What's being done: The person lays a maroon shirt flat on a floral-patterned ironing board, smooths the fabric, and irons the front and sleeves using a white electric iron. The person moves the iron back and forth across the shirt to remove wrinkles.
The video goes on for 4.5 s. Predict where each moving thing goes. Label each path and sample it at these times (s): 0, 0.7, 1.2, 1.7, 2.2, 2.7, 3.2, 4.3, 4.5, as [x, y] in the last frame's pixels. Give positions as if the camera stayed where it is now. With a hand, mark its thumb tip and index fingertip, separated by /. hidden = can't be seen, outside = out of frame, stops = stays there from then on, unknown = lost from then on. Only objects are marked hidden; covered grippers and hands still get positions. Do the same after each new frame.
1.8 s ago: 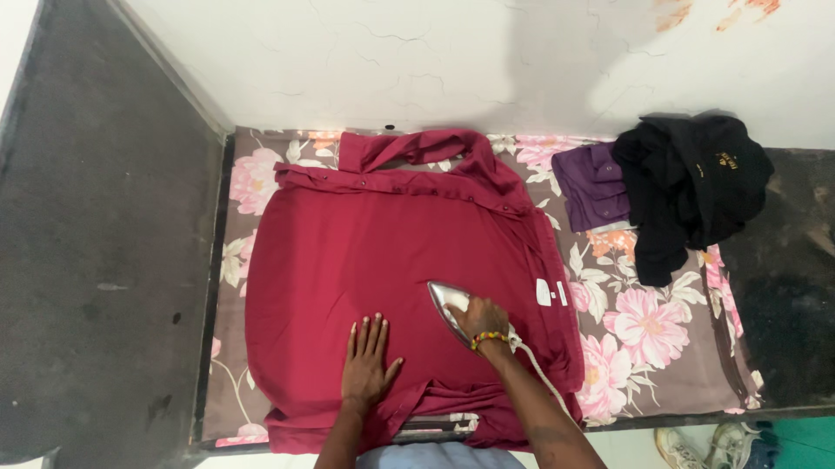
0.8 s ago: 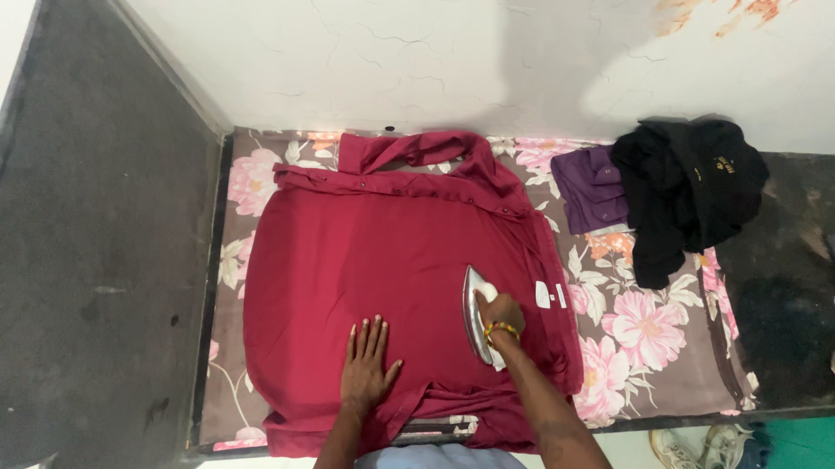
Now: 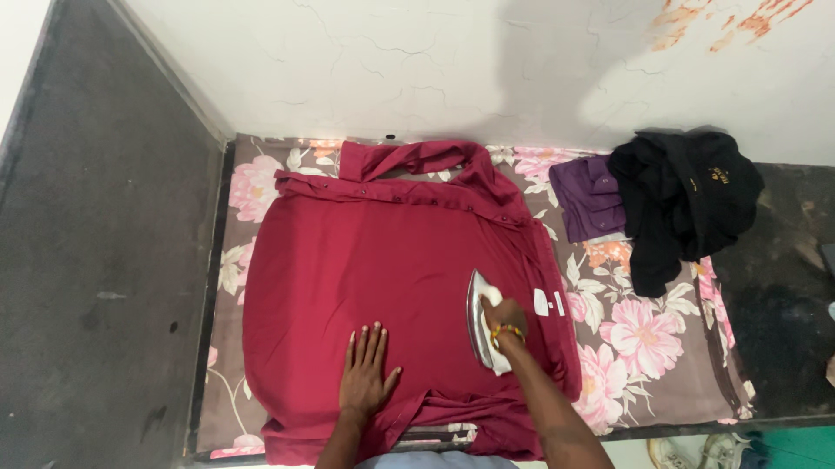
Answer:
white and silver electric iron: [489, 322] [494, 307] [491, 290] [487, 340] [485, 285] [482, 295] [480, 336] [475, 337] [473, 334]
right hand: [480, 298]/[495, 313] [484, 283]/[500, 301] [481, 266]/[496, 283] [478, 319]/[494, 335] [474, 260]/[490, 275] [473, 272]/[487, 287] [472, 314]/[486, 328] [464, 318]/[480, 332] [462, 313]/[478, 329]

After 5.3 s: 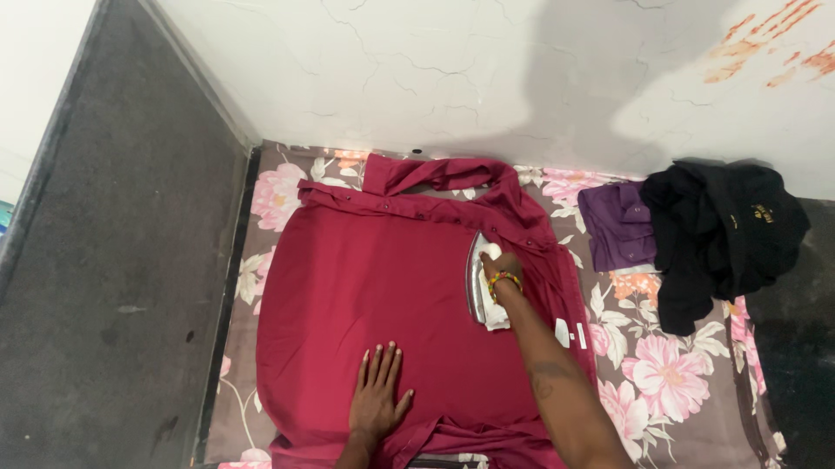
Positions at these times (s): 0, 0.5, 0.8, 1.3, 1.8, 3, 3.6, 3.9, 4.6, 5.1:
white and silver electric iron: [491, 280] [483, 364] [479, 345] [477, 287] [475, 351] [463, 302] [462, 360] [457, 318] [464, 348] [460, 347]
right hand: [479, 256]/[494, 270] [471, 344]/[486, 358] [469, 323]/[482, 336] [465, 261]/[477, 276] [464, 331]/[478, 344] [450, 278]/[466, 291] [448, 341]/[463, 351] [443, 295]/[458, 306] [447, 329]/[462, 335] [443, 332]/[458, 336]

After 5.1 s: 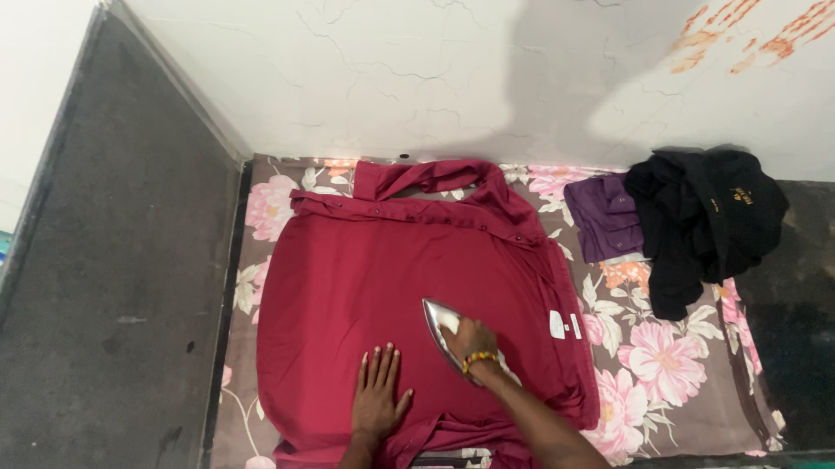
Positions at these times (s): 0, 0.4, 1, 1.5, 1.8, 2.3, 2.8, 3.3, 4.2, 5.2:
white and silver electric iron: [458, 343] [444, 311] [514, 365] [444, 372] [423, 376] [501, 374] [430, 384] [446, 384] [406, 391] [475, 387]
left hand: [411, 389]/[394, 349] [410, 391]/[393, 350] [384, 384]/[356, 350] [371, 389]/[342, 353] [368, 392]/[337, 354] [367, 396]/[336, 357] [358, 395]/[333, 359] [350, 394]/[331, 361] stops
right hand: [440, 328]/[456, 332] [421, 305]/[440, 303] [491, 375]/[510, 365] [420, 388]/[434, 374] [397, 392]/[414, 375] [481, 386]/[494, 372] [407, 402]/[419, 388] [422, 401]/[439, 385] [381, 409]/[398, 392] [452, 398]/[469, 383]

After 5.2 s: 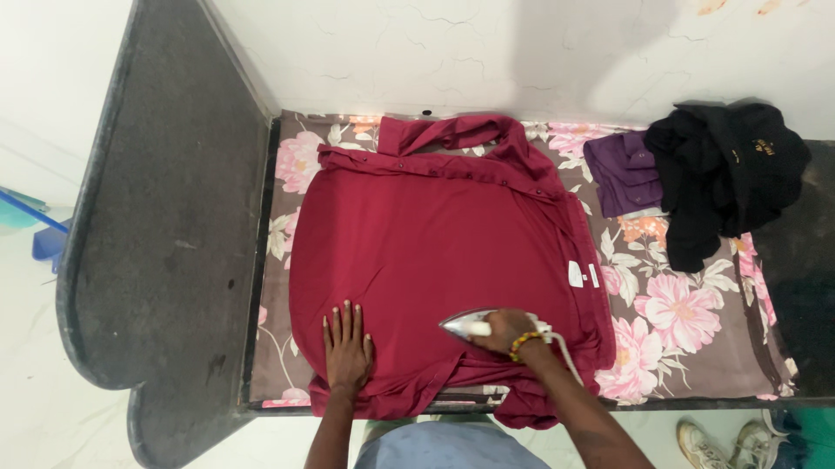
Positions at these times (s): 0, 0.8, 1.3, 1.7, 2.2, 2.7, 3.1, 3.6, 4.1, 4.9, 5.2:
white and silver electric iron: [492, 331] [468, 334] [489, 331] [417, 330] [481, 324] [481, 322] [399, 321] [437, 309] [452, 307] [400, 311] [438, 303]
left hand: [368, 335]/[355, 306] [368, 337]/[350, 309] [369, 337]/[349, 310] [365, 337]/[345, 310] [360, 335]/[339, 309] [361, 336]/[333, 310] [371, 346]/[327, 314] [373, 346]/[324, 312] [375, 348]/[318, 311] stops
right hand: [469, 340]/[485, 328] [445, 347]/[459, 335] [467, 338]/[484, 329] [390, 341]/[411, 331] [457, 333]/[477, 322] [458, 328]/[476, 314] [372, 333]/[391, 323] [412, 317]/[432, 308] [431, 311]/[448, 304] [372, 308]/[394, 305] [416, 294]/[439, 295]

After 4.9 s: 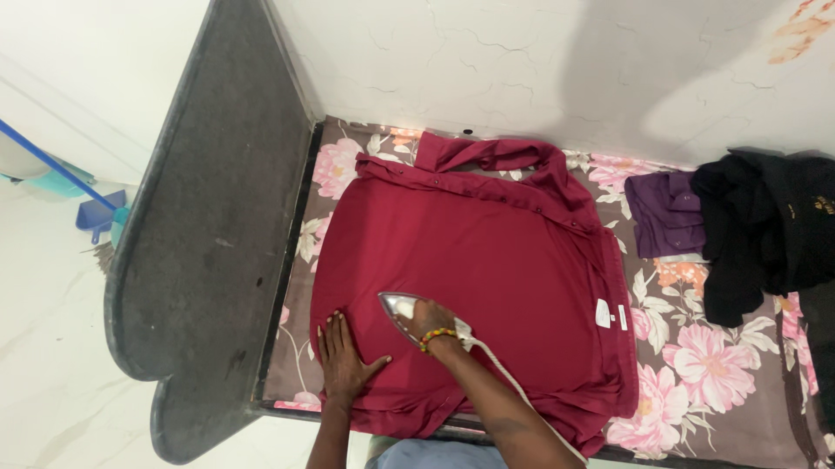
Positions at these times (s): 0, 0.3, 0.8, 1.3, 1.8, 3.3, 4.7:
white and silver electric iron: [423, 323] [462, 320] [434, 317] [429, 315] [479, 346] [491, 312] [487, 287]
left hand: [391, 359]/[339, 313] [391, 359]/[339, 314] [393, 357]/[343, 315] [389, 349]/[343, 313] [400, 325]/[374, 296] [421, 344]/[404, 308] [421, 344]/[404, 308]
right hand: [396, 317]/[417, 316] [441, 308]/[463, 312] [411, 308]/[432, 308] [408, 299]/[426, 304] [462, 325]/[480, 336] [480, 293]/[493, 303] [477, 268]/[491, 277]

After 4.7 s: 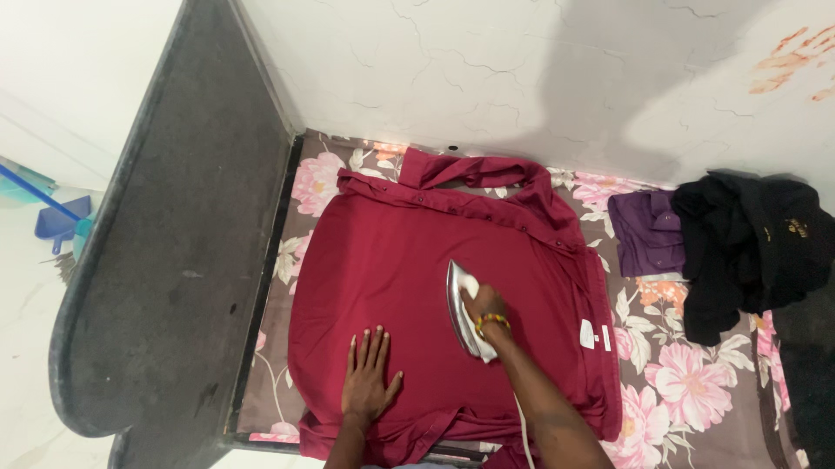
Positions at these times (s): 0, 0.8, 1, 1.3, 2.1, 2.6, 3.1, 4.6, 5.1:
white and silver electric iron: [471, 310] [484, 355] [487, 359] [480, 313] [485, 323] [495, 292] [500, 294] [524, 345] [536, 296]
right hand: [461, 291]/[475, 300] [475, 333]/[487, 341] [479, 338]/[489, 348] [470, 292]/[482, 304] [475, 302]/[487, 314] [486, 267]/[500, 282] [493, 268]/[507, 283] [520, 322]/[529, 341] [532, 270]/[545, 288]

